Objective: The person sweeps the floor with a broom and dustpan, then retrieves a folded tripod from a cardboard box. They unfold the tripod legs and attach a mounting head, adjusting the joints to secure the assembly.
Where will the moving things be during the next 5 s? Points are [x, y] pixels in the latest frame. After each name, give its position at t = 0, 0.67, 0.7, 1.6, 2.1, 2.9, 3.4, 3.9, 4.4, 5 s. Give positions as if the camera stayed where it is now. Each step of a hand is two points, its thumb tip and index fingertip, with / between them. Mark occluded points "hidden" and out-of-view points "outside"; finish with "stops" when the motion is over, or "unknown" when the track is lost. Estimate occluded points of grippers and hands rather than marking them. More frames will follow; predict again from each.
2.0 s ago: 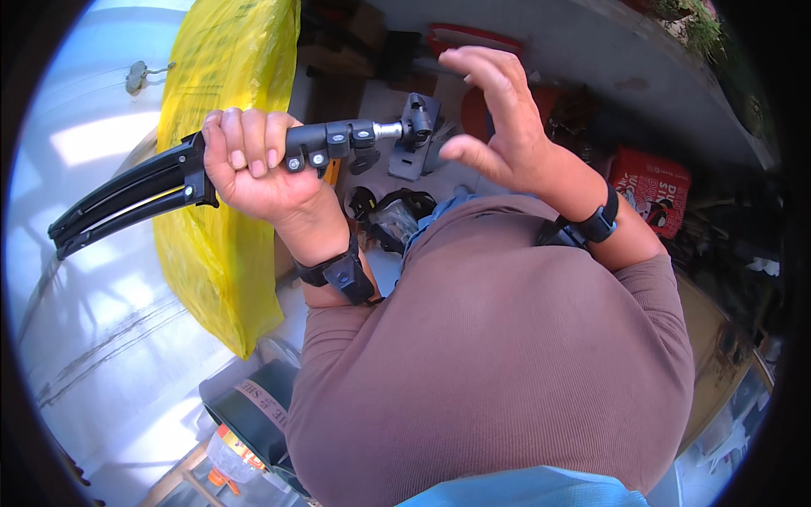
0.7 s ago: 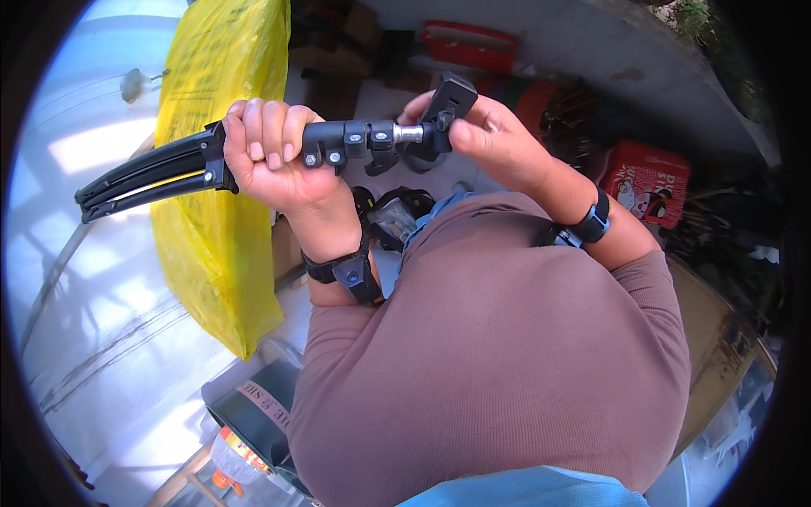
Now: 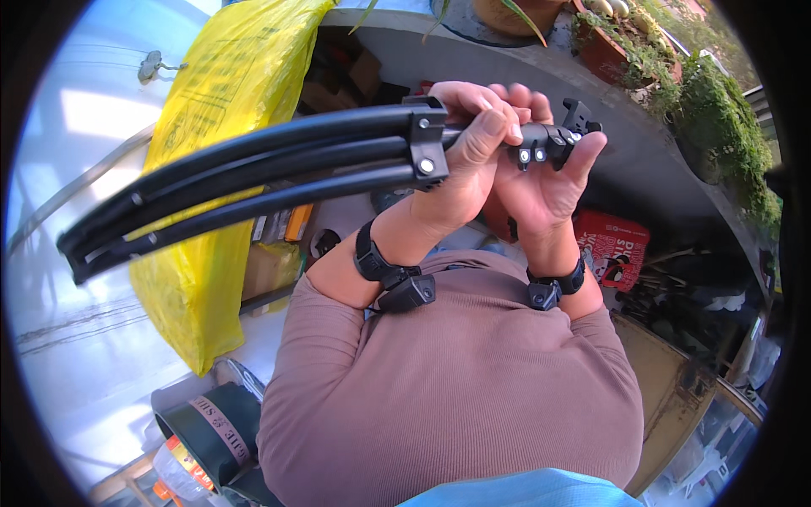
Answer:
black folding tripod with phone mount: [424, 142] [537, 178] [540, 177] [489, 130] [429, 179] [420, 196] [419, 200] [408, 169] [413, 169] [462, 184]
left hand: [499, 119]/[485, 107] [514, 249]/[518, 237] [503, 259]/[509, 248] [507, 142]/[505, 125] [537, 162]/[536, 128] [538, 183]/[523, 175] [529, 179]/[515, 174] [354, 85]/[387, 82] [351, 85]/[394, 104] [461, 129]/[475, 139]
right hand: [610, 142]/[540, 91] [718, 164]/[686, 185] [719, 164]/[684, 183] [539, 156]/[543, 101] [556, 152]/[527, 96] [558, 152]/[549, 158] [543, 148]/[536, 160] [426, 210]/[419, 156] [424, 211]/[412, 172] [447, 196]/[447, 170]

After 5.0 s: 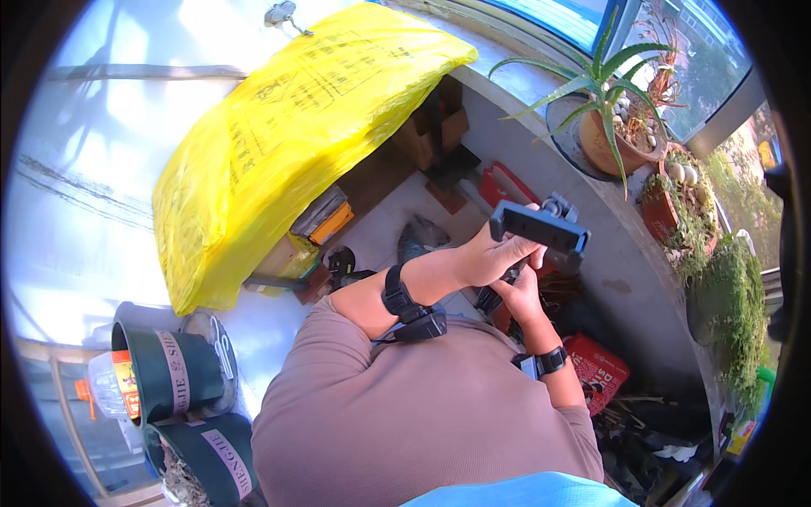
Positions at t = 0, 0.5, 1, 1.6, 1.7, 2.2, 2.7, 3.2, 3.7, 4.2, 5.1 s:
black folding tripod with phone mount: [509, 274] [552, 288] [569, 295] [576, 400] [572, 419] outside outside outside outside outside outside
left hand: [541, 237]/[544, 247] [583, 285]/[583, 278] [593, 322]/[614, 295] [576, 424]/[580, 415] [568, 442]/[568, 437] outside outside outside outside outside outside
right hand: [487, 276]/[495, 255] [518, 289]/[527, 270] [538, 301]/[554, 295] [563, 385]/[581, 386] [564, 399]/[581, 402] [538, 491]/[546, 493] outside outside outside outside outside

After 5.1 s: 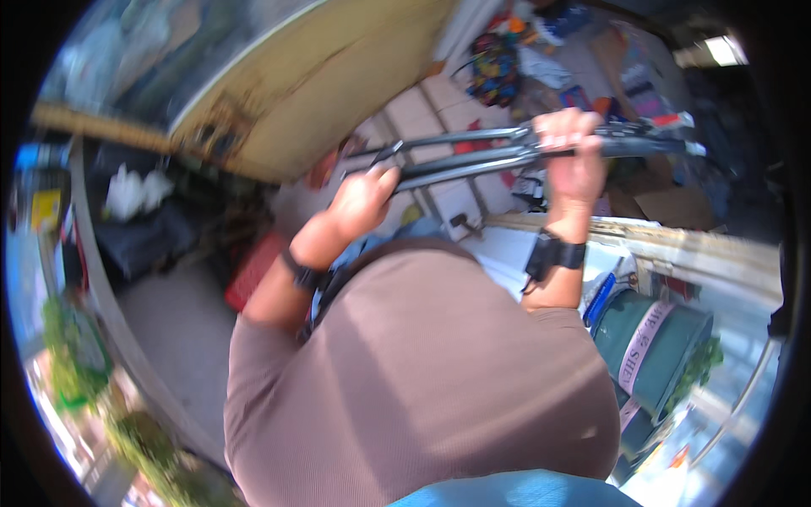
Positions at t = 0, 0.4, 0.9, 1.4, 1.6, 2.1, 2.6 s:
black folding tripod with phone mount: [526, 144] [503, 149] [535, 139] [537, 113] [532, 111] [531, 122] [537, 133]
left hand: [381, 196]/[392, 180] [363, 186]/[365, 166] [368, 202]/[354, 188] [351, 162]/[340, 139] [362, 184]/[354, 164] [360, 216]/[356, 201] [347, 245]/[343, 229]
right hand: [598, 140]/[579, 146] [563, 124]/[553, 140] [584, 102]/[576, 115] [590, 76]/[583, 90] [589, 77]/[581, 93] [603, 90]/[586, 90] [595, 77]/[590, 98]

